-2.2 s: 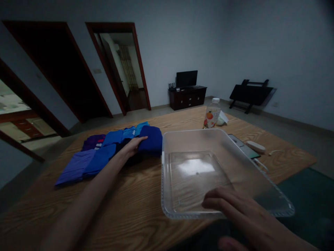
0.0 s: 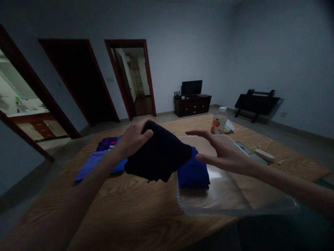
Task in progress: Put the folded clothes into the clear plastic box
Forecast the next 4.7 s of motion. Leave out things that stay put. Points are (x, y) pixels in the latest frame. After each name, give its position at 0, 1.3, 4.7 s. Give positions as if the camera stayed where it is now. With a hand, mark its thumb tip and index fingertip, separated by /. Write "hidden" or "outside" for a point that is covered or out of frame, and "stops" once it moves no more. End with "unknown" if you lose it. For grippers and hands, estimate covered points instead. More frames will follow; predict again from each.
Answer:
black folded garment: (157, 153) (204, 167) (204, 167)
blue folded shorts with gathered waistband: (120, 165) (119, 160) (187, 160)
lavender folded garment: (90, 165) (90, 165) (151, 149)
left hand: (151, 131)/(156, 128) (117, 162)/(116, 157) (152, 147)/(152, 143)
right hand: (196, 156)/(189, 134) (200, 159)/(200, 143) (218, 158)/(208, 141)

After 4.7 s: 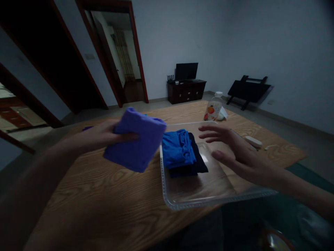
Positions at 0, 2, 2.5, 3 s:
lavender folded garment: (137, 139) (190, 186) stops
left hand: (136, 138)/(137, 133) (107, 127)/(109, 126) unknown

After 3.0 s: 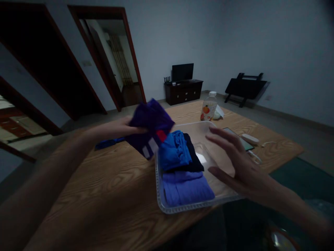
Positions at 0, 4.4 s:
right hand: (210, 168)/(204, 141) (240, 200)/(234, 187)

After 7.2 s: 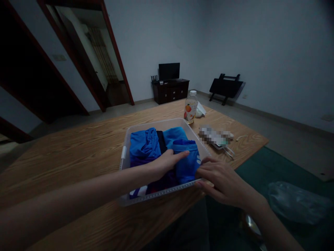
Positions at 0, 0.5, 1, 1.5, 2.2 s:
blue garment with white logo: (186, 159) (186, 161) (187, 157) (191, 171) (186, 170)
left hand: (190, 152)/(187, 151) (182, 159)/(185, 154) (182, 160)/(185, 156) (184, 176)/(190, 178) (169, 166)/(173, 170)
right hand: (192, 183)/(198, 185) (176, 188)/(204, 189) (171, 178)/(196, 188) (194, 166)/(200, 174) (195, 174)/(189, 161)

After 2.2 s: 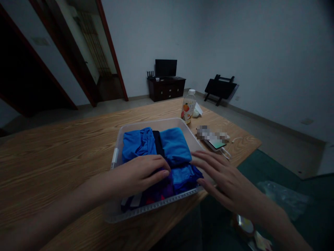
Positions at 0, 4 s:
left hand: (168, 174)/(171, 177) outside/(25, 193)
right hand: (196, 183)/(189, 167) (166, 205)/(161, 189)

